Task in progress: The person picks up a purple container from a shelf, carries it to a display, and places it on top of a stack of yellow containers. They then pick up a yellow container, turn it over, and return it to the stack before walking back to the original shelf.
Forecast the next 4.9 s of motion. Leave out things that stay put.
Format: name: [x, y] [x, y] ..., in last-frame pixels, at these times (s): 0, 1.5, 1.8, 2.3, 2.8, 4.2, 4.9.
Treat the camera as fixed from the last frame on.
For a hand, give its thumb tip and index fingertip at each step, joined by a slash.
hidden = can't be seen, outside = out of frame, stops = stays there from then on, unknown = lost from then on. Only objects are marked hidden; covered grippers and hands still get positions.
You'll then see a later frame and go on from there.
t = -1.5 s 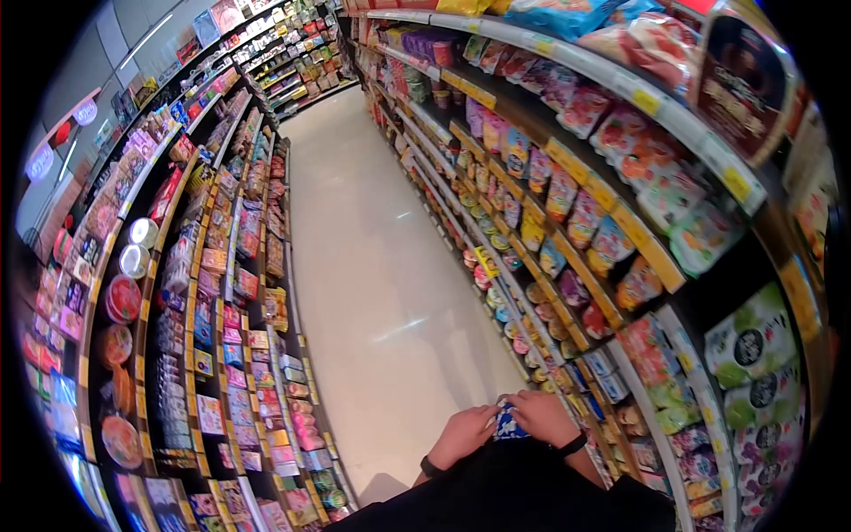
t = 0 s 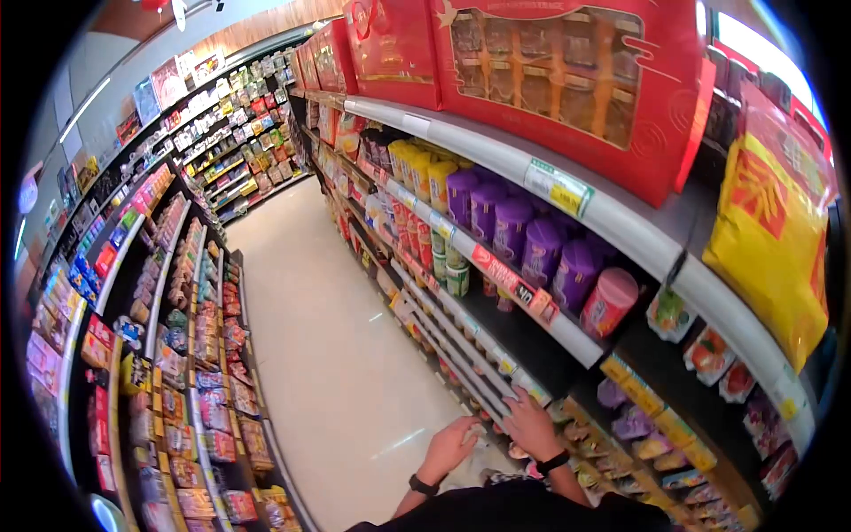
yellow-lidded snack canister: hidden hidden [505, 320] [512, 507] outside hidden hidden
left hand: [478, 435]/[479, 422] [501, 311]/[503, 301] [499, 320]/[507, 301] [499, 501]/[526, 496] outside unknown
right hand: [506, 419]/[506, 403] [504, 307]/[511, 312] [501, 323]/[522, 319] [498, 504]/[517, 517] outside unknown

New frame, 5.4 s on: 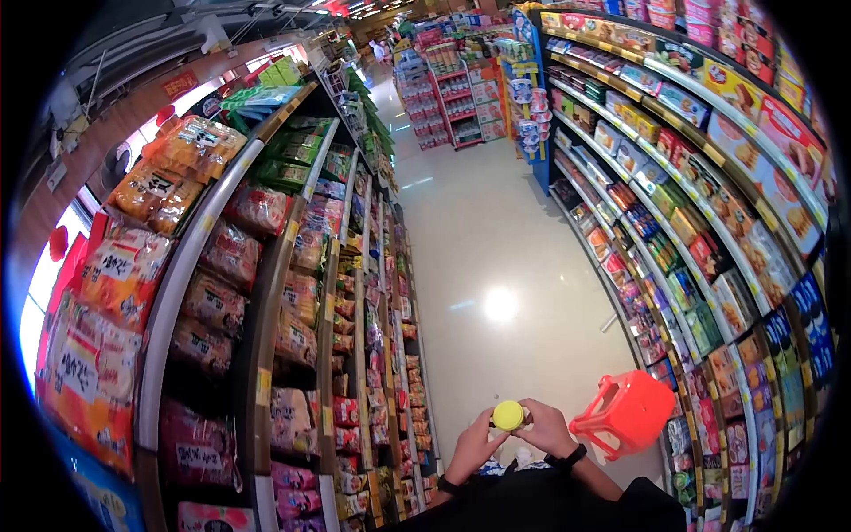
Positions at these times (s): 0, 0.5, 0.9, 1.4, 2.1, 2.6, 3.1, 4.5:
yellow-lidded snack canister: [508, 416] [451, 283] [454, 220] [457, 155] [462, 102] [456, 78] [442, 69] [434, 48]
left hand: [510, 433]/[495, 410] [453, 296]/[444, 281] [454, 227]/[451, 218] [458, 160]/[452, 156] [462, 104]/[461, 102] [457, 79]/[453, 78] [443, 69]/[440, 69] [430, 54]/[428, 49]
right hand: [511, 429]/[518, 409] [453, 288]/[458, 276] [455, 224]/[462, 218] [461, 155]/[463, 151] [463, 103]/[466, 99] [457, 77]/[458, 75] [444, 70]/[445, 67] [432, 50]/[436, 47]

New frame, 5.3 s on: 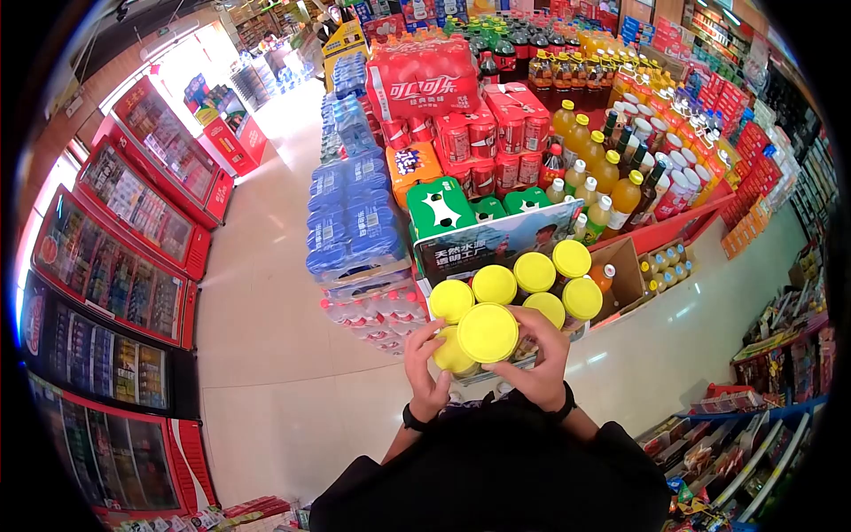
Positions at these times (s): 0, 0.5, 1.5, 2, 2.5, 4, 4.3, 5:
yellow-lidded snack canister: [488, 334] [476, 314] [461, 288] [452, 286] [444, 290] [444, 291] [444, 291] hidden
left hand: [450, 367]/[444, 341] [439, 353]/[446, 315] [412, 340]/[420, 319] [432, 305]/[427, 290] [436, 323]/[423, 291] [489, 467]/[480, 459] outside outside
right hand: [485, 362]/[504, 310] [474, 345]/[503, 286] [463, 317]/[474, 266] [458, 314]/[463, 264] [456, 317]/[459, 269] [499, 475]/[486, 478] outside outside

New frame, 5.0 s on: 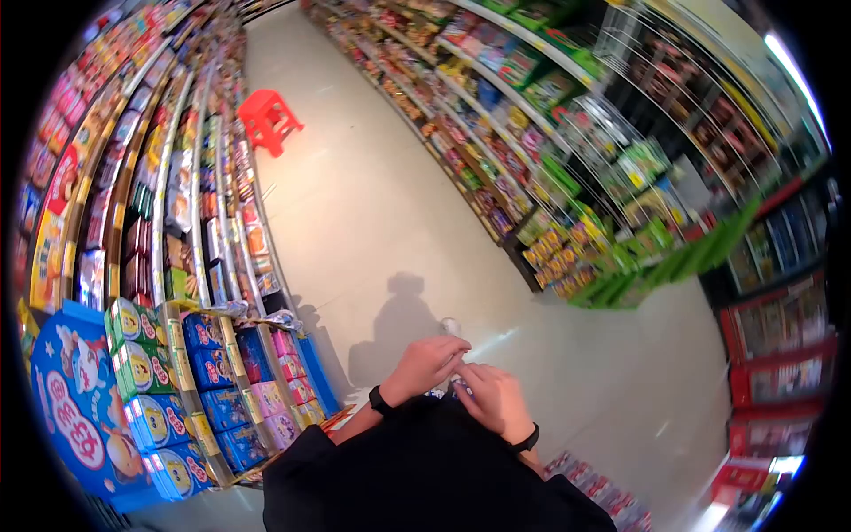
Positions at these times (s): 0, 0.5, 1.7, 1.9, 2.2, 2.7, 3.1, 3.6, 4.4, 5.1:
left hand: [461, 354]/[466, 346] [425, 231]/[428, 214] [325, 66]/[328, 64] [322, 55]/[323, 54] [302, 46]/[303, 43] [279, 34]/[281, 31] [279, 20]/[280, 18] [279, 17]/[280, 15] [286, 8]/[289, 6] [286, 1]/[287, 1]
right hand: [458, 386]/[458, 374] [432, 221]/[427, 214] [328, 62]/[326, 59] [325, 54]/[323, 52] [301, 42]/[301, 41] [278, 33]/[276, 32] [278, 20]/[278, 19] [277, 16]/[277, 16] [285, 9]/[286, 9] [286, 1]/[286, 2]

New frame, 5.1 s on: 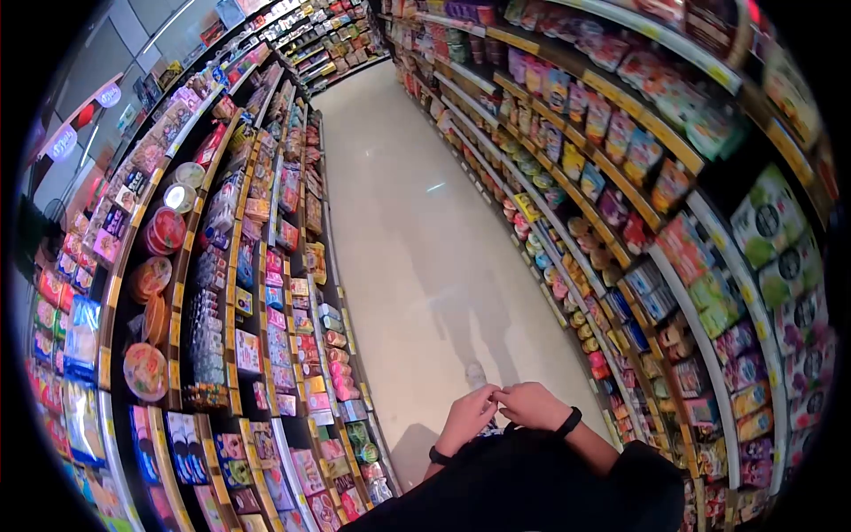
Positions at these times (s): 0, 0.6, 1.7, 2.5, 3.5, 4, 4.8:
yellow-lidded canister with purple label: hidden hidden hidden hidden hidden [452, 74] [447, 149]
left hand: [497, 402]/[499, 390] [444, 245]/[446, 243] [428, 86]/[428, 87] [462, 50]/[463, 41] [462, 47]/[466, 40] [444, 82]/[460, 76] [440, 145]/[456, 156]
right hand: [500, 408]/[498, 401] [451, 261]/[448, 252] [432, 83]/[433, 81] [468, 49]/[471, 51] [467, 40]/[472, 41] [442, 73]/[454, 71] [442, 139]/[446, 151]

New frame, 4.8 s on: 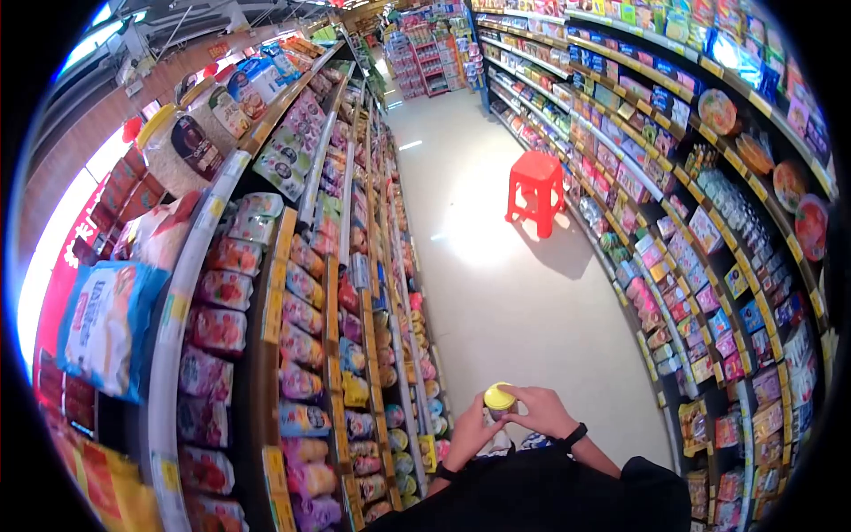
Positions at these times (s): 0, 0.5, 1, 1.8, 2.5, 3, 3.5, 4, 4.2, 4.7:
yellow-lidded canister with purple label: [500, 400] [486, 294] [469, 194] [430, 139] [445, 104] [432, 88] [423, 79] [418, 75] [414, 69] [416, 66]
left hand: [509, 417]/[490, 392] [492, 310]/[478, 290] [475, 202]/[462, 192] [433, 146]/[428, 142] [447, 109]/[442, 108] [433, 91]/[429, 90] [424, 82]/[420, 81] [420, 77]/[417, 78] [415, 72]/[413, 72] [417, 68]/[415, 69]
right hand: [503, 417]/[502, 386] [486, 303]/[488, 283] [472, 198]/[470, 184] [429, 138]/[431, 132] [444, 103]/[445, 99] [430, 87]/[432, 84] [422, 78]/[422, 76] [418, 73]/[418, 72] [413, 68]/[414, 66] [415, 64]/[417, 63]

